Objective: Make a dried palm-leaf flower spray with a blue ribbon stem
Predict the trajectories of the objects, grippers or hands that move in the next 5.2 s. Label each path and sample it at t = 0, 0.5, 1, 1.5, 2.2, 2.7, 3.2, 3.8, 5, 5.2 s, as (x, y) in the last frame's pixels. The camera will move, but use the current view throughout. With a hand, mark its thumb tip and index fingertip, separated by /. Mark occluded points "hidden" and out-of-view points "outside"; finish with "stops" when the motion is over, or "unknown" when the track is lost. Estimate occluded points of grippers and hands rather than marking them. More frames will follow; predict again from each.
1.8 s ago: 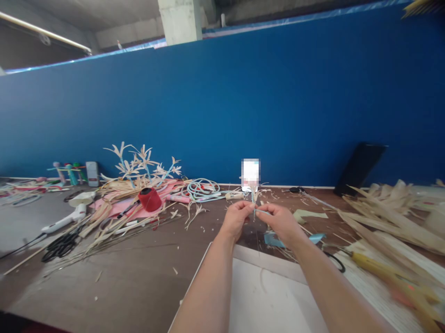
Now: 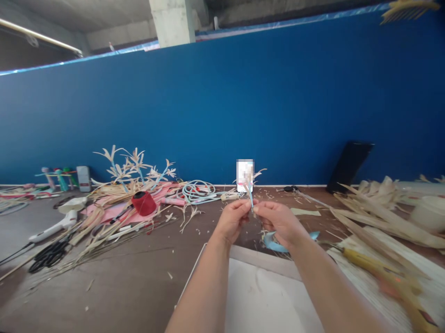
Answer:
dried palm-leaf flower spray: (250, 190) (251, 189) (249, 187) (249, 187) (250, 182) (251, 179) (248, 183) (248, 188) stops
light blue ribbon: (274, 244) (275, 244) (263, 213) (273, 240) (265, 210) (275, 236) (275, 241) (273, 242) (260, 213) (260, 214)
left hand: (252, 203)/(257, 202) (252, 204)/(254, 206) (249, 201)/(252, 203) (251, 200)/(251, 202) (252, 196)/(252, 200) (252, 194)/(256, 197) (253, 198)/(254, 204) (252, 202)/(253, 204) (250, 201)/(248, 205) (250, 201)/(248, 205)

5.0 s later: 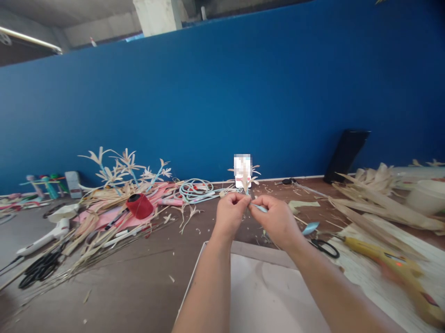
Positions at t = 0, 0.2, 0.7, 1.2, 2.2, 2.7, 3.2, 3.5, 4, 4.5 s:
light blue ribbon: (261, 209) (261, 209) (269, 236) (268, 231) (268, 234) (274, 239) (277, 240) (274, 238) (273, 236) (270, 235)

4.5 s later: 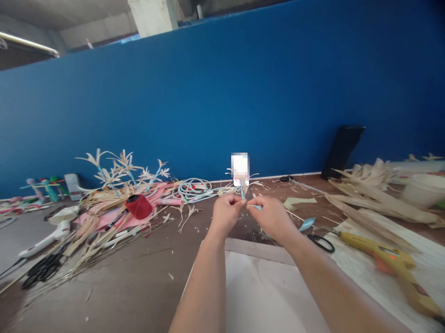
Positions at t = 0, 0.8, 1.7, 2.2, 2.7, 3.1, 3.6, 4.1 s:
light blue ribbon: (266, 231) (271, 234) (269, 227) (269, 201) (264, 230) (269, 230) (278, 240) (277, 239)
right hand: (249, 205)/(247, 208) (251, 203)/(252, 210) (253, 202)/(252, 203) (284, 190)/(287, 176) (255, 190)/(245, 192) (250, 200)/(245, 199) (249, 205)/(250, 208) (249, 204)/(248, 208)

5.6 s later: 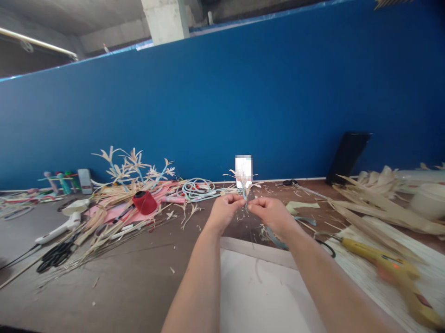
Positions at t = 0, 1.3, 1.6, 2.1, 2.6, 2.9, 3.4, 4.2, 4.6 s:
dried palm-leaf flower spray: (244, 186) (245, 186) (249, 186) (250, 185) (255, 183) stops
left hand: (246, 201)/(244, 202) (247, 200)/(245, 202) (249, 198)/(250, 197) (253, 203)/(255, 207) stops
right hand: (249, 205)/(248, 209) (249, 205)/(250, 210) (253, 201)/(251, 206) (255, 201)/(252, 204) stops

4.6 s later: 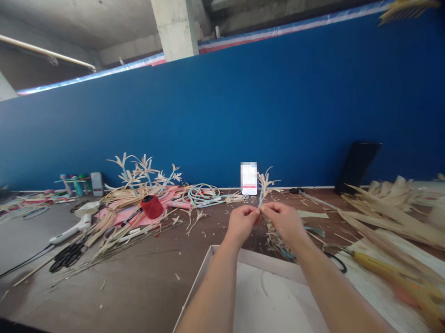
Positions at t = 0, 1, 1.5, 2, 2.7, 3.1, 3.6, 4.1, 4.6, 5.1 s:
dried palm-leaf flower spray: (263, 190) (266, 193) (263, 192) (262, 191) (257, 195) (257, 195) (257, 196) (253, 196) (252, 195) (257, 194)
light blue ribbon: (286, 253) (275, 244) (275, 243) (275, 244) (274, 246) (274, 247) (274, 247) (272, 246) (274, 246) (278, 246)
small palm-leaf flower sprig: (198, 217) (197, 217) (209, 204) (248, 198) (243, 195) (242, 196) (240, 197) (239, 197) (240, 197) hidden
left hand: (261, 210)/(262, 215) (195, 218)/(194, 220) (206, 209)/(205, 212) (255, 204)/(253, 206) (251, 204)/(249, 205) (252, 205)/(249, 205) (251, 205)/(248, 205) (249, 205)/(246, 204) (249, 205)/(247, 204) (258, 208)/(259, 210)
right hand: (263, 207)/(261, 210) (263, 206)/(262, 209) (262, 207)/(259, 211) (261, 207)/(257, 209) (257, 210)/(254, 212) (257, 211)/(254, 214) (256, 212)/(252, 215) (254, 213)/(250, 213) (254, 212)/(252, 214) (260, 209)/(256, 209)

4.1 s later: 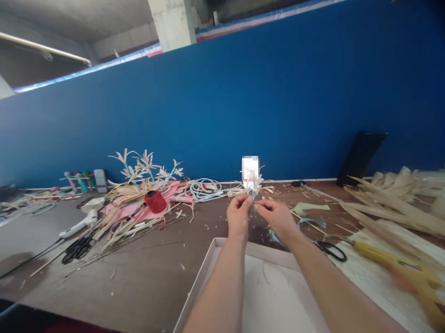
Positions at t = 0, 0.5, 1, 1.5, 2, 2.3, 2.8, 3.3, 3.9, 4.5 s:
light blue ribbon: (274, 237) (275, 236) (279, 237) (279, 238) (281, 239) (282, 239) (283, 240) (284, 241) (282, 242) (269, 227)
left hand: (251, 197)/(248, 198) (251, 198)/(249, 197) (259, 201)/(261, 203) (259, 201)/(260, 208) (256, 201)/(258, 207) (253, 201)/(256, 208) (254, 201)/(256, 208) (253, 201)/(255, 208) (252, 200)/(255, 204) (250, 202)/(251, 207)
right hand: (256, 205)/(252, 205) (256, 204)/(253, 207) (262, 202)/(258, 202) (261, 203)/(257, 203) (260, 203)/(256, 202) (259, 202)/(256, 200) (259, 202)/(256, 200) (259, 202)/(255, 200) (257, 201)/(255, 197) (271, 198)/(274, 191)

